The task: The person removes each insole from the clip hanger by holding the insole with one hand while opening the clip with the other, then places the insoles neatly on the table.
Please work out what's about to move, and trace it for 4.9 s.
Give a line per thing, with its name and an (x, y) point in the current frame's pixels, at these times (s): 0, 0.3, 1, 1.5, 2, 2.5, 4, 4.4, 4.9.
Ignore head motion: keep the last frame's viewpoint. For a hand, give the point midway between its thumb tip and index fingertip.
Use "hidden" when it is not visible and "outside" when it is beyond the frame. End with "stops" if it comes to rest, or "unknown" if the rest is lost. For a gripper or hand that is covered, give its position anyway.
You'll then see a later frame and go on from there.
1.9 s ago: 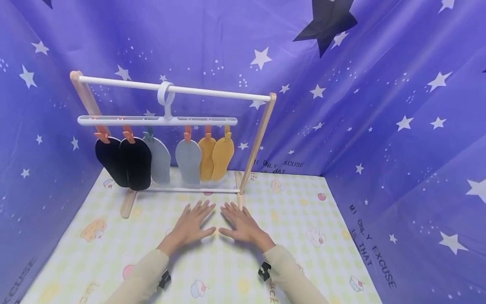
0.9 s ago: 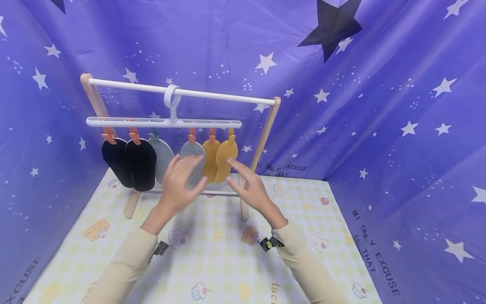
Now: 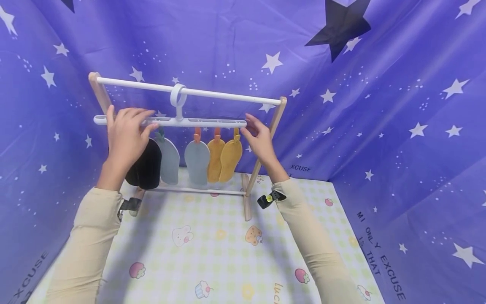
white clip hanger: (176, 122) (176, 123) (187, 124) stops
yellow insole: (230, 159) (230, 159) (230, 159) (230, 159) (230, 159) (230, 159) (245, 174) stops
left hand: (160, 117) (159, 118) (171, 121) (173, 119) (173, 118) (174, 118) (251, 140) stops
right hand: (250, 121) (247, 123) (257, 124) (258, 125) (259, 126) (263, 134) (255, 170) stops

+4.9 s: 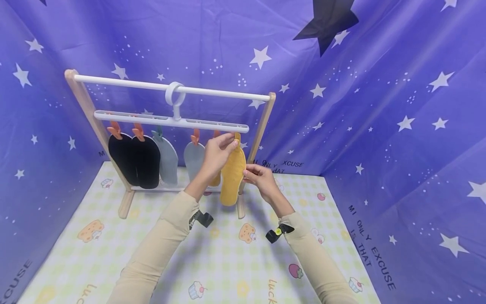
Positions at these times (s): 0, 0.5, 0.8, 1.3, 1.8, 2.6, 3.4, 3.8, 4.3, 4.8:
yellow insole: (233, 176) (234, 176) (235, 176) (236, 176) (236, 176) (237, 176) (239, 175) (241, 174) (247, 173) (262, 167)
right hand: (249, 170) (250, 169) (251, 169) (252, 168) (253, 168) (253, 168) (255, 167) (258, 166) (264, 165) (280, 160)

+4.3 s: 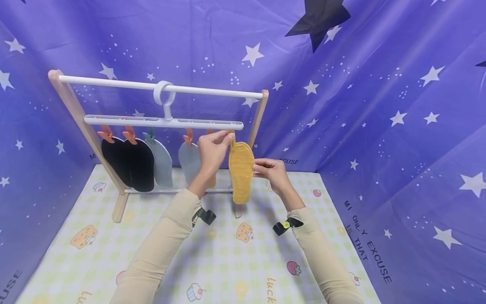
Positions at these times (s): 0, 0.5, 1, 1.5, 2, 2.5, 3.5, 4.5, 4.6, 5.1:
yellow insole: (241, 172) (256, 166) (267, 169) (264, 184) (260, 193) (258, 201) (256, 206) (254, 209) stops
right hand: (259, 164) (274, 158) (285, 162) (280, 175) (274, 183) (272, 190) (269, 194) (268, 197) stops

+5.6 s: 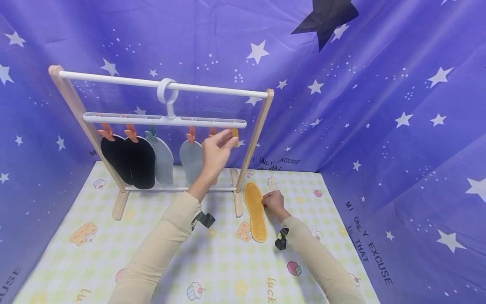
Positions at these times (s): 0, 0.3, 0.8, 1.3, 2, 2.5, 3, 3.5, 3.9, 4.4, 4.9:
yellow insole: (215, 182) (215, 182) (215, 182) (215, 182) (215, 182) (215, 182) (215, 182) (215, 182) (216, 164) stops
left hand: (242, 134) (242, 134) (242, 134) (241, 134) (241, 135) (220, 134) (215, 134) (218, 132) (219, 129) stops
right hand: (268, 202) (268, 202) (269, 202) (269, 202) (268, 191) (263, 176) (245, 163) (230, 160) stops

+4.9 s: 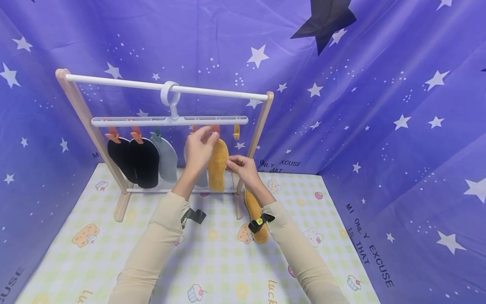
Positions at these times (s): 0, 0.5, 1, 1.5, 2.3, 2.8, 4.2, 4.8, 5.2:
yellow insole: (217, 165) (219, 165) (219, 167) (220, 170) (220, 171) (219, 172) (221, 172) (223, 173) (227, 173)

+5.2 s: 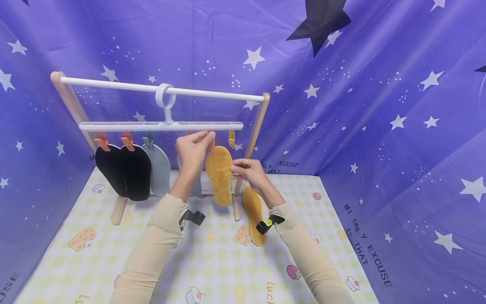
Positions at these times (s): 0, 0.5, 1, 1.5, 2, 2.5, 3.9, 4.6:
yellow insole: (220, 175) (227, 175) (236, 173) (247, 171) (258, 170) (259, 179) (255, 207) (255, 210)
right hand: (236, 167) (244, 166) (255, 164) (266, 163) (276, 162) (277, 169) (267, 195) (267, 197)

